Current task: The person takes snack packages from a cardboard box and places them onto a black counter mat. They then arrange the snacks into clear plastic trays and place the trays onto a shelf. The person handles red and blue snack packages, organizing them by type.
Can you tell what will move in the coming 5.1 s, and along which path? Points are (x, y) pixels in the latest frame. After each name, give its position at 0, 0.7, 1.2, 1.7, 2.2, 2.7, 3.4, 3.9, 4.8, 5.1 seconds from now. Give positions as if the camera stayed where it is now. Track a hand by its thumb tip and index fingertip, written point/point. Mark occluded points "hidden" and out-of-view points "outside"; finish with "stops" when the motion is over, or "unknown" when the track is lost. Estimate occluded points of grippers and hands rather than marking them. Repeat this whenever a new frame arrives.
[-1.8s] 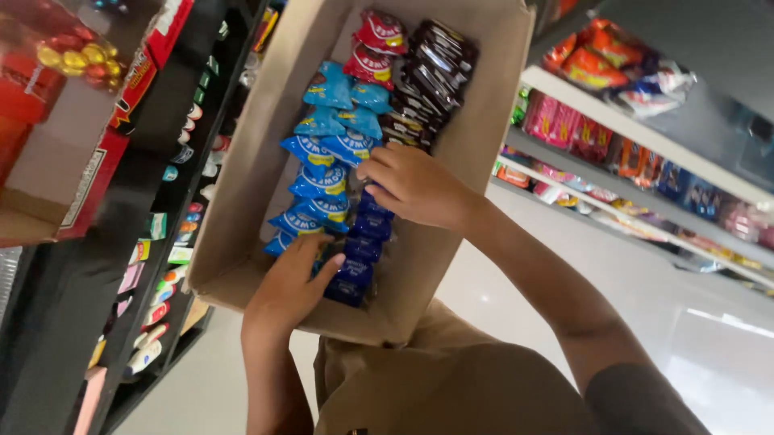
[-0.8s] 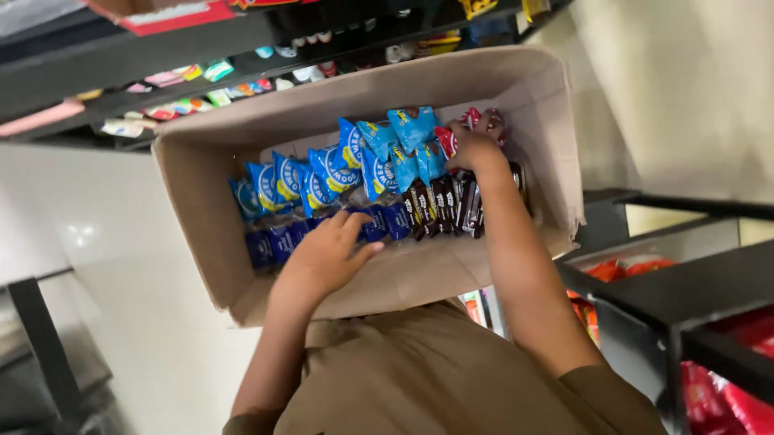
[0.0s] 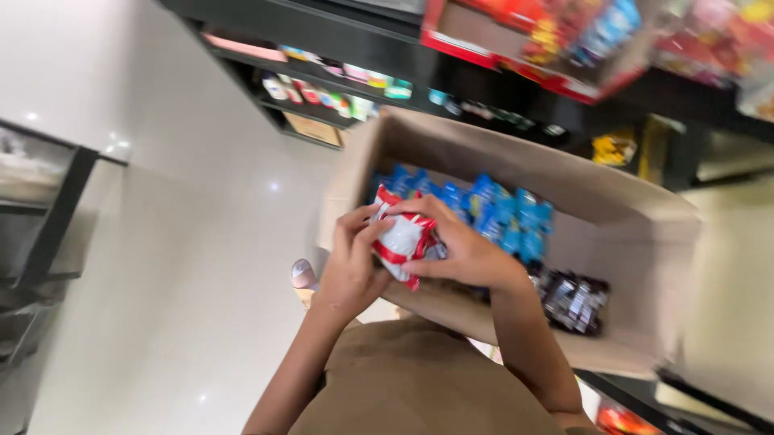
red Doowee donut packet: (399, 239) (163, 169) outside outside outside stops
red Doowee donut packet: (423, 236) (231, 119) outside outside outside hidden hidden hidden hidden hidden
left hand: (409, 274)/(388, 220) (163, 175)/(137, 159) outside outside outside (131, 206)/(104, 195) (72, 434)/(61, 433) outside outside outside
right hand: (402, 273)/(393, 211) (218, 137)/(207, 104) outside outside outside (161, 186)/(129, 192) (38, 402)/(17, 422) (17, 418)/(2, 434) (4, 385)/(0, 393) (14, 370)/(9, 376)

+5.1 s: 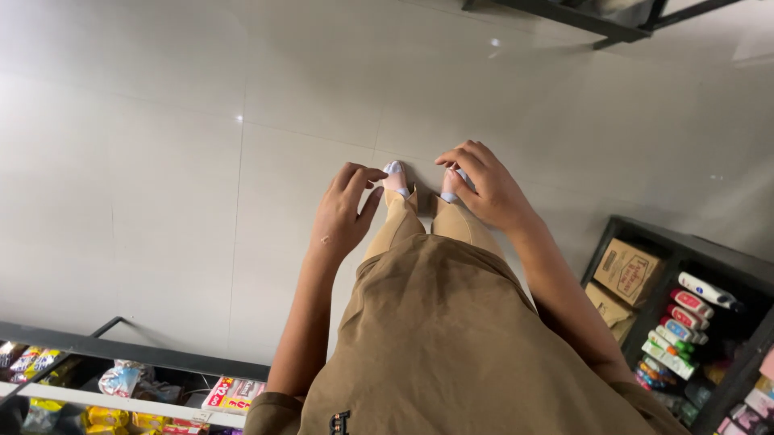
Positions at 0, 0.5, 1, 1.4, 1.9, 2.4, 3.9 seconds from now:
left hand: (380, 190)/(380, 178) (412, 190)/(413, 177) (536, 243)/(546, 234) (639, 309)/(655, 306) (734, 415)/(751, 421) outside outside
right hand: (451, 173)/(441, 164) (471, 189)/(464, 180) (585, 276)/(578, 267) (667, 352)/(666, 342) outside outside outside

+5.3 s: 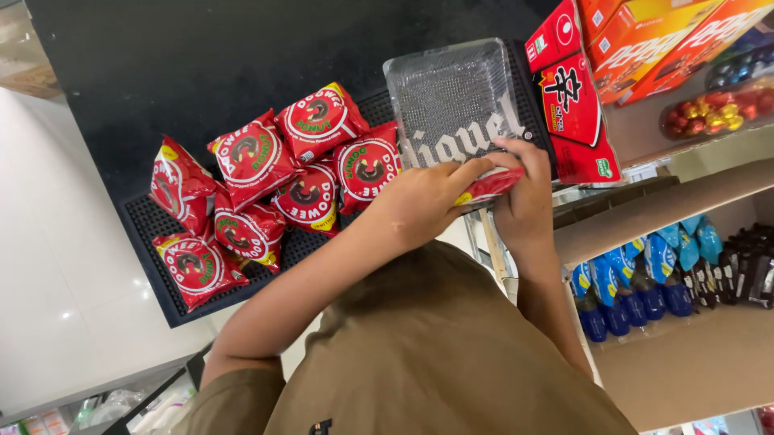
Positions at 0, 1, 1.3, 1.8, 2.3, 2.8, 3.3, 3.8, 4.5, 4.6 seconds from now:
red Doowee donut packet: (489, 185) (460, 218) (458, 220) (454, 216) (458, 205) (465, 204) (465, 204) (458, 214) (451, 220) (452, 220)
red Doowee donut packet: (368, 169) (368, 169) (368, 169) (353, 182) (349, 144) (386, 142) (446, 146) (509, 118) (496, 208) (500, 210)
left hand: (468, 217)/(481, 168) (435, 229)/(465, 190) (428, 220)/(460, 197) (426, 217)/(454, 194) (426, 215)/(459, 184) (429, 213)/(463, 183) (431, 211)/(461, 182) (428, 213)/(459, 183) (434, 231)/(459, 196) (440, 237)/(458, 196)
right hand: (496, 176)/(489, 159) (536, 102)/(525, 98) (380, 167)/(376, 145) (372, 177)/(370, 148) (388, 116)/(394, 92) (414, 160)/(373, 99) (459, 150)/(451, 105) (497, 139)/(542, 87) (492, 227)/(480, 183) (494, 229)/(479, 190)

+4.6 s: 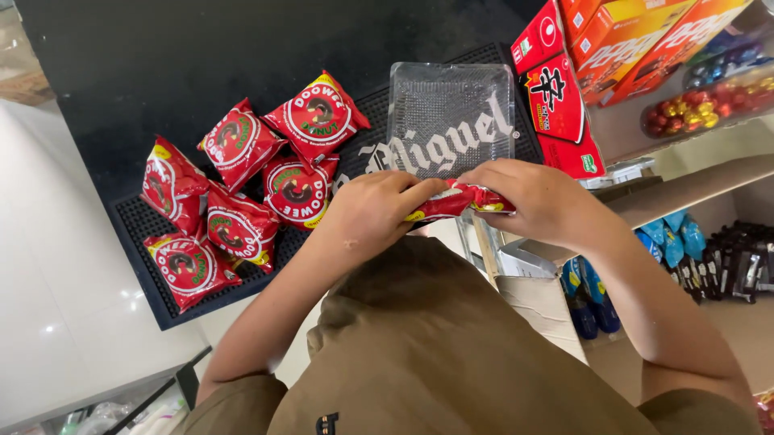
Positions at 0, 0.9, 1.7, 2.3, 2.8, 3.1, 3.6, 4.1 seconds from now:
red Doowee donut packet: (433, 205) (450, 210) (453, 185) (433, 181) stops
red Doowee donut packet: (481, 198) (481, 209) (481, 193) (479, 191) (488, 184) stops
red Doowee donut packet: (298, 190) (298, 190) (298, 190) (298, 190) (318, 202) (315, 205) (368, 171) (431, 86)
clear plastic tray: (451, 130) (464, 137) (452, 114) (447, 130) stops
left hand: (423, 224)/(440, 183) (436, 199)/(441, 184) (437, 181)/(439, 170) (368, 204)/(349, 153) (303, 221)/(272, 164) (293, 217)/(270, 182) (322, 190)/(300, 160) (421, 117)/(396, 44)
right hand: (476, 218)/(461, 179) (478, 232)/(472, 199) (485, 213)/(472, 168) (446, 223)/(460, 142) (326, 212)/(309, 189) (312, 242)/(291, 174) (342, 223)/(379, 122) (493, 142)/(523, 84)

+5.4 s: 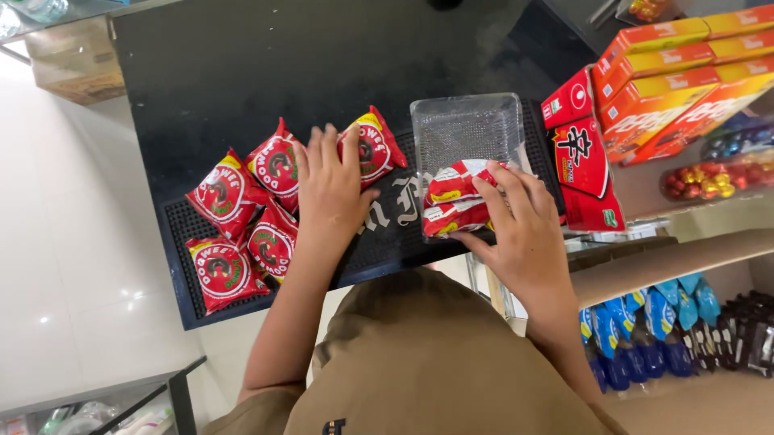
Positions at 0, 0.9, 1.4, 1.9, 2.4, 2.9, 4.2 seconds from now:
red Doowee donut packet: (455, 219) (455, 219) (455, 219) (463, 207) (454, 202) (448, 212) (464, 220)
red Doowee donut packet: (462, 184) (464, 183) (465, 183) (461, 189) (460, 194) (452, 200) (469, 190)
red Doowee donut packet: (369, 147) (500, 149) (497, 167) (483, 178) (472, 187) (477, 205) (497, 192)
left hand: (371, 179)/(351, 126) (489, 200)/(497, 115) (461, 239)/(470, 170) (446, 234)/(457, 173) (442, 229)/(449, 173) (444, 247)/(451, 175) (475, 264)/(466, 164)
right hand: (456, 233)/(479, 181) (488, 165)/(531, 98) (517, 185)/(514, 136) (489, 193)/(471, 161) (482, 195)/(453, 165) (487, 218)/(454, 170) (486, 260)/(476, 155)

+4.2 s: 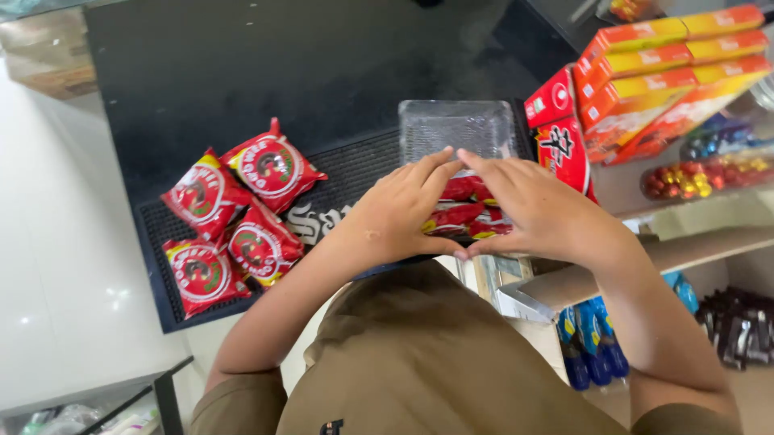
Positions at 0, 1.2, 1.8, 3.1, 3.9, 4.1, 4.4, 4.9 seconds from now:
red Doowee donut packet: (450, 219) (513, 292) stops
red Doowee donut packet: (489, 226) hidden hidden (572, 290) stops
red Doowee donut packet: (457, 188) (514, 258) stops
red Doowee donut packet: (486, 191) hidden hidden (575, 256) stops
red Doowee donut packet: (203, 274) (273, 339) outside (306, 329) (476, 225) (559, 217) (539, 245) (531, 244)
red Doowee donut packet: (261, 245) (273, 316) outside (382, 320) (747, 334) (743, 301) (730, 253) (594, 211)
left hand: (460, 263)/(453, 162) (285, 350)/(212, 356) outside (322, 371)/(276, 320) (473, 240)/(456, 200) (545, 232)/(546, 208) (529, 264)/(553, 239) (576, 221)/(562, 184)
right hand: (471, 259)/(464, 153) (278, 341)/(233, 319) outside (394, 343)/(407, 300) outside outside (730, 286)/outside (611, 247)/(640, 197)

